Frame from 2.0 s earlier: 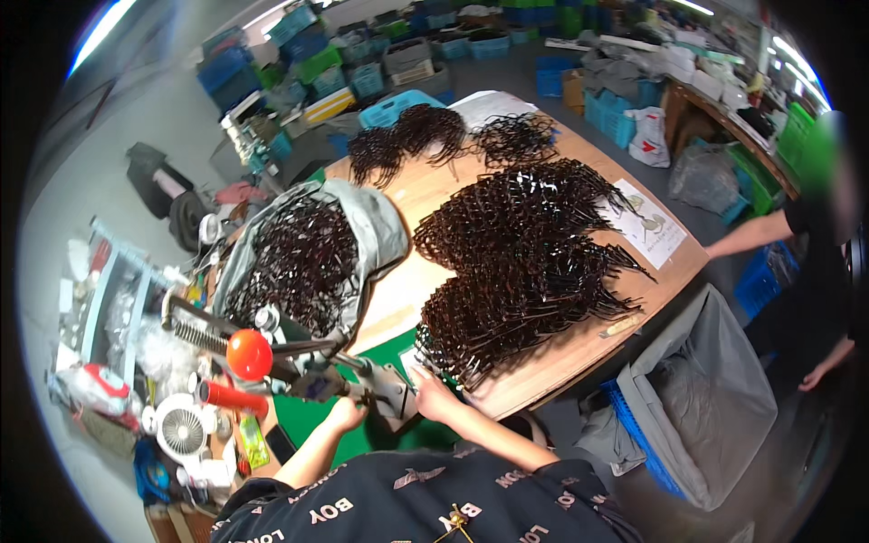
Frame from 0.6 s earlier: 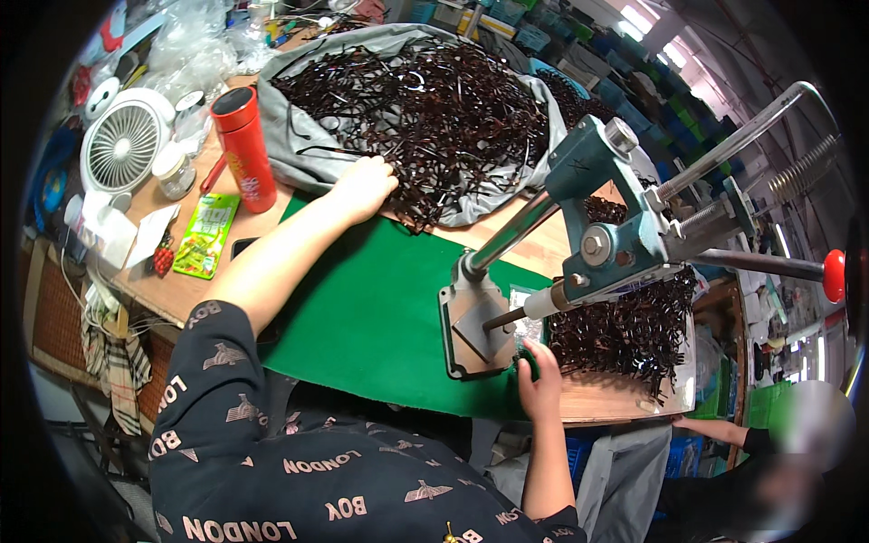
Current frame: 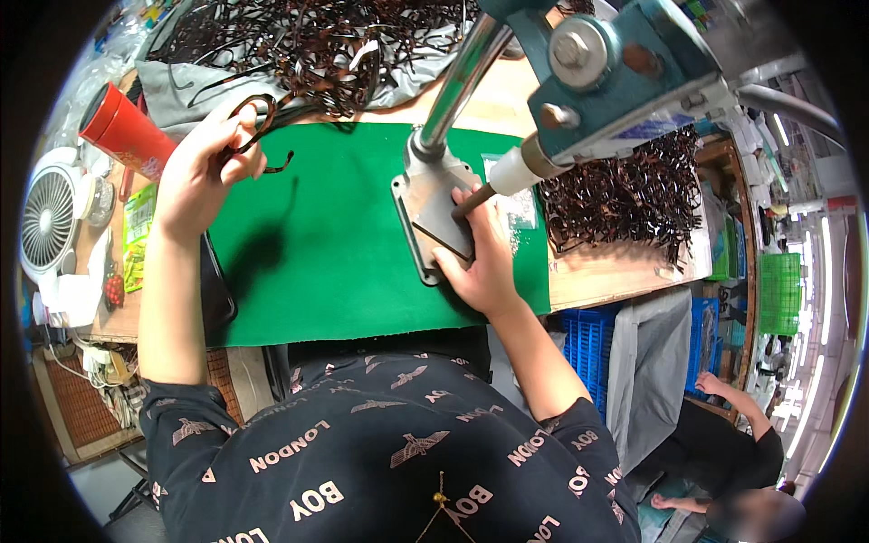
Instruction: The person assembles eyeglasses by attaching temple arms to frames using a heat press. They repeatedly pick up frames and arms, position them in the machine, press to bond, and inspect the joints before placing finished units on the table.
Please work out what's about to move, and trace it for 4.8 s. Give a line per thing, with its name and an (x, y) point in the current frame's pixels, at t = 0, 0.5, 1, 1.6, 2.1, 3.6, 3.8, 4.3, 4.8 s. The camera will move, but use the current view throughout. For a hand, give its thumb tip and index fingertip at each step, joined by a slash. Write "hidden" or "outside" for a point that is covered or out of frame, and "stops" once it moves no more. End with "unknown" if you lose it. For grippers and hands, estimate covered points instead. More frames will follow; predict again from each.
tortoiseshell round eyeglass frame: (247, 133) (281, 193) (300, 204) (334, 223) (332, 223) (397, 230) stops
left hand: (235, 122)/(253, 124) (293, 283)/(266, 200) (315, 294)/(286, 203) (347, 318)/(305, 216) (349, 316)/(304, 216) (414, 323)/(394, 224) stops
right hand: (439, 249)/(465, 194) (517, 255)/(541, 233) (510, 300)/(515, 276) (513, 294)/(520, 286) (516, 294)/(521, 290) (417, 312)/(425, 305) (418, 313)/(428, 307) (420, 311)/(425, 302) (420, 305)/(427, 296)

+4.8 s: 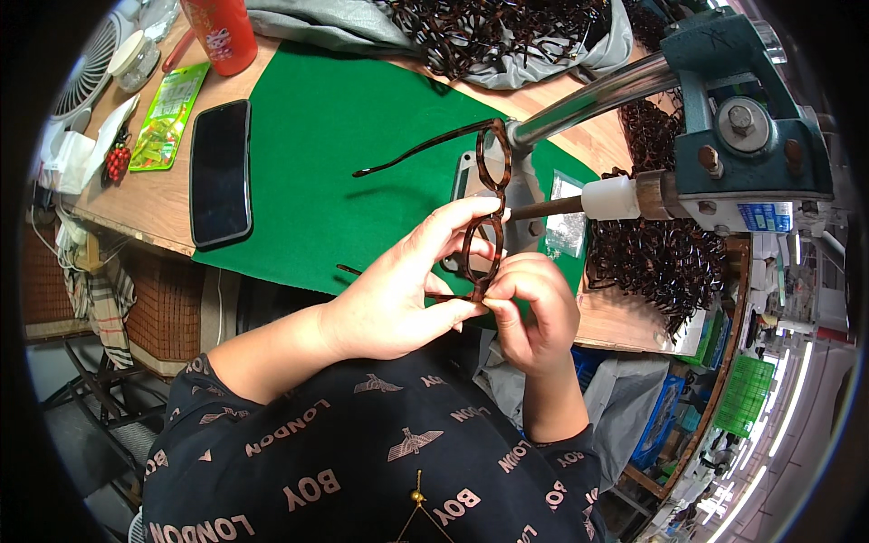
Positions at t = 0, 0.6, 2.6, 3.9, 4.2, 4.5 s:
tortoiseshell round eyeglass frame: (492, 206) (502, 204) (600, 136) (469, 329) (473, 337) (474, 335)
left hand: (475, 311)/(492, 201) (483, 314)/(502, 198) (606, 242)/(600, 118) (506, 361)/(502, 355) (507, 365)/(501, 367) (504, 361)/(497, 366)
right hand: (481, 295)/(496, 288) (488, 299)/(498, 289) (780, 364)/(796, 336) (540, 302)/(544, 301) (517, 307)/(525, 302) (505, 302)/(512, 296)

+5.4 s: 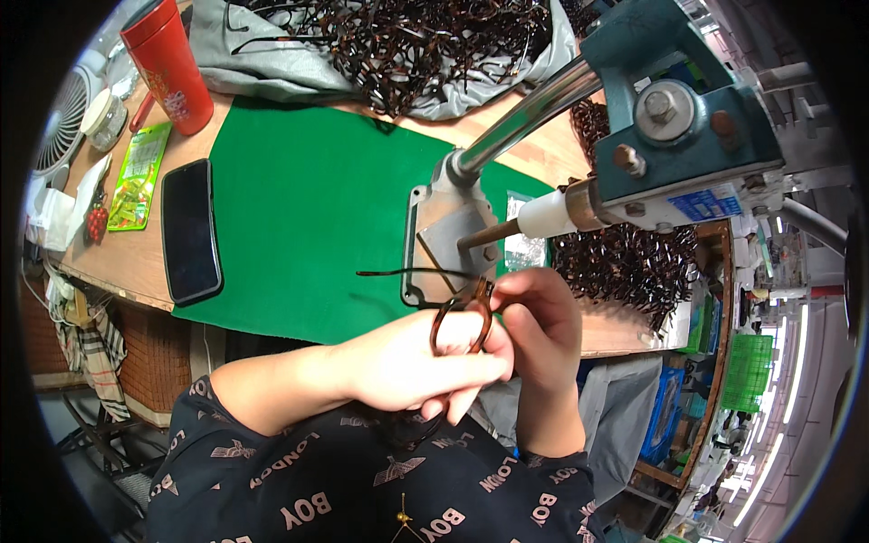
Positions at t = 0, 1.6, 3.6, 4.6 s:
tortoiseshell round eyeglass frame: (458, 337) (526, 242) (312, 247) (312, 247)
tortoiseshell round eyeglass frame: hidden hidden (279, 106) (466, 231)
left hand: (505, 362)/(498, 376) (562, 250)/(542, 302) (253, 115)/(283, 32) (449, 338)/(484, 243)
right hand: (505, 314)/(508, 289) (779, 396)/(812, 336) (514, 327)/(519, 325) (458, 333)/(470, 325)

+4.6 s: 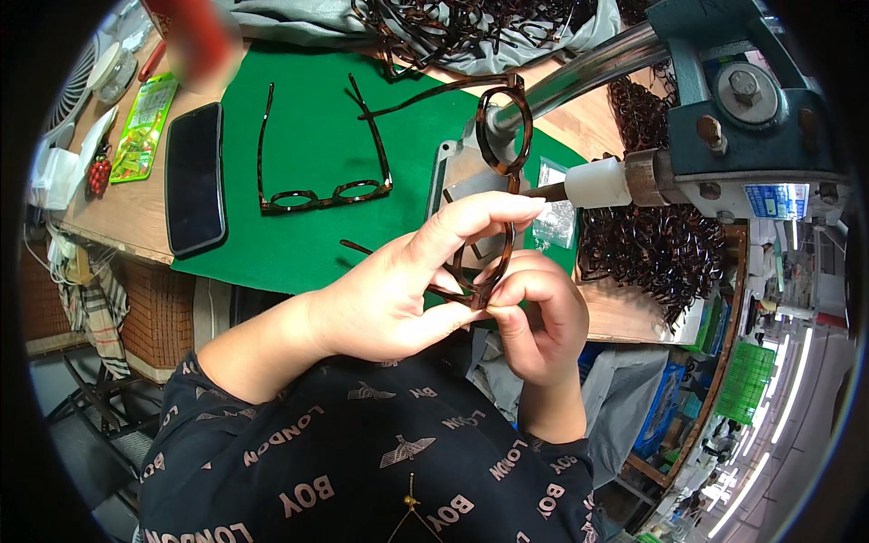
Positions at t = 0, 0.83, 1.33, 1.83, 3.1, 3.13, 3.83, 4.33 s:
tortoiseshell round eyeglass frame: (505, 190) (530, 177) (586, 108) (591, 128) (377, 337) (393, 309) (464, 342) (464, 339)
left hand: (474, 308)/(525, 205) (515, 308)/(549, 173) (617, 231)/(613, 101) (625, 233)/(611, 100) (415, 457)/(474, 429) (445, 438)/(474, 417) (497, 368)/(486, 375) (504, 367)/(494, 374)
right hand: (484, 304)/(499, 296) (528, 291)/(534, 275) unknown

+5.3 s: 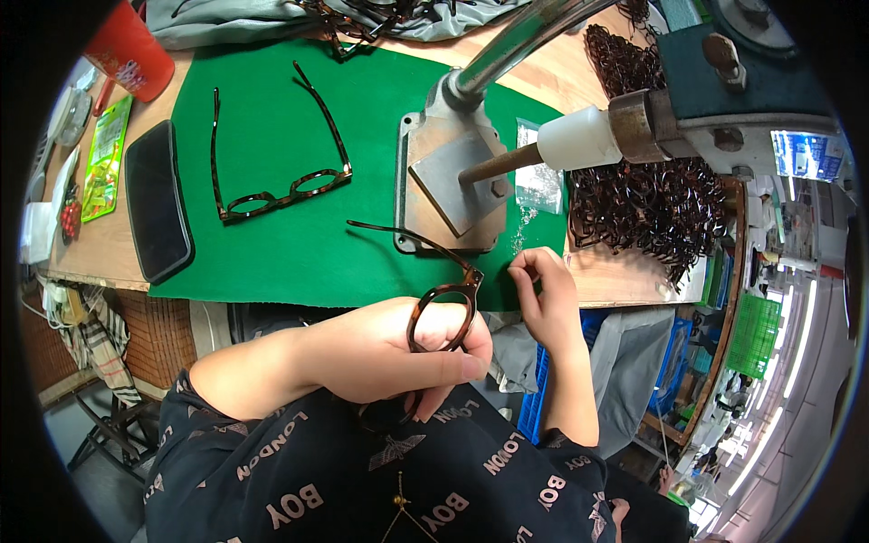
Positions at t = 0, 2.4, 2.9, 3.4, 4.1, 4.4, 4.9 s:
tortoiseshell round eyeglass frame: (437, 337) (558, 192) (320, 191) stops
tortoiseshell round eyeglass frame: hidden hidden hidden hidden (405, 307) (334, 311) (361, 332)
left hand: (484, 365)/(477, 376) (638, 219)/(596, 280) (357, 80)/(324, 75) outside (419, 298)/(440, 264) (357, 280)/(372, 246) (359, 336)/(379, 295)

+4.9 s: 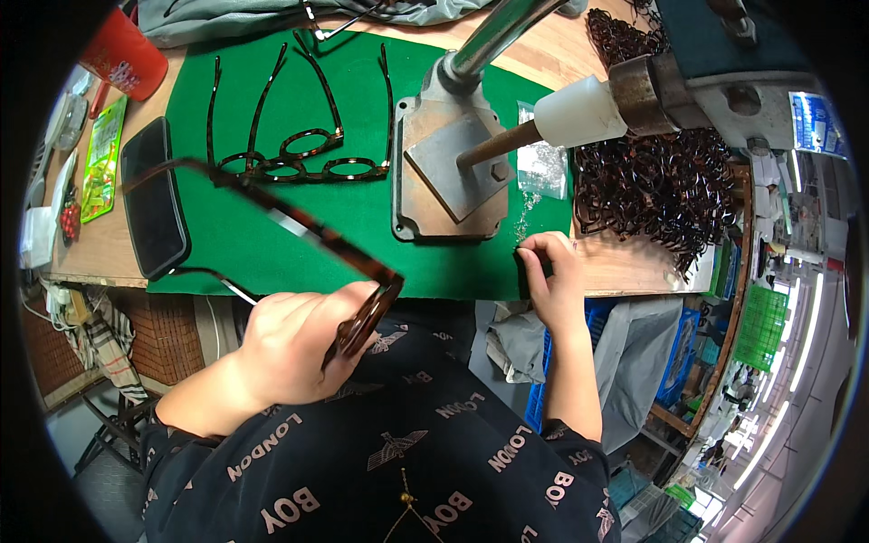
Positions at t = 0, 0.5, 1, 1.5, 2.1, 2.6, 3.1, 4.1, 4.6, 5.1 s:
tortoiseshell round eyeglass frame: (356, 323) (314, 167) (481, 160) (475, 155) (507, 118) (541, 23) (549, 21) (391, 349) (434, 337) (439, 333)
left hand: (355, 327)/(374, 284) (308, 260)/(260, 158) (470, 314)/(495, 151) (460, 292)/(491, 134) (519, 293)/(519, 96) (614, 169)/(562, 5) (598, 172)/outside (435, 414)/(429, 406) (472, 363)/(479, 359) (477, 364)/(480, 360)
right hand: (524, 251)/(529, 249) (518, 252)/(524, 250) (482, 297)/(494, 289) (474, 283)/(484, 276) (526, 262)/(536, 227) unknown

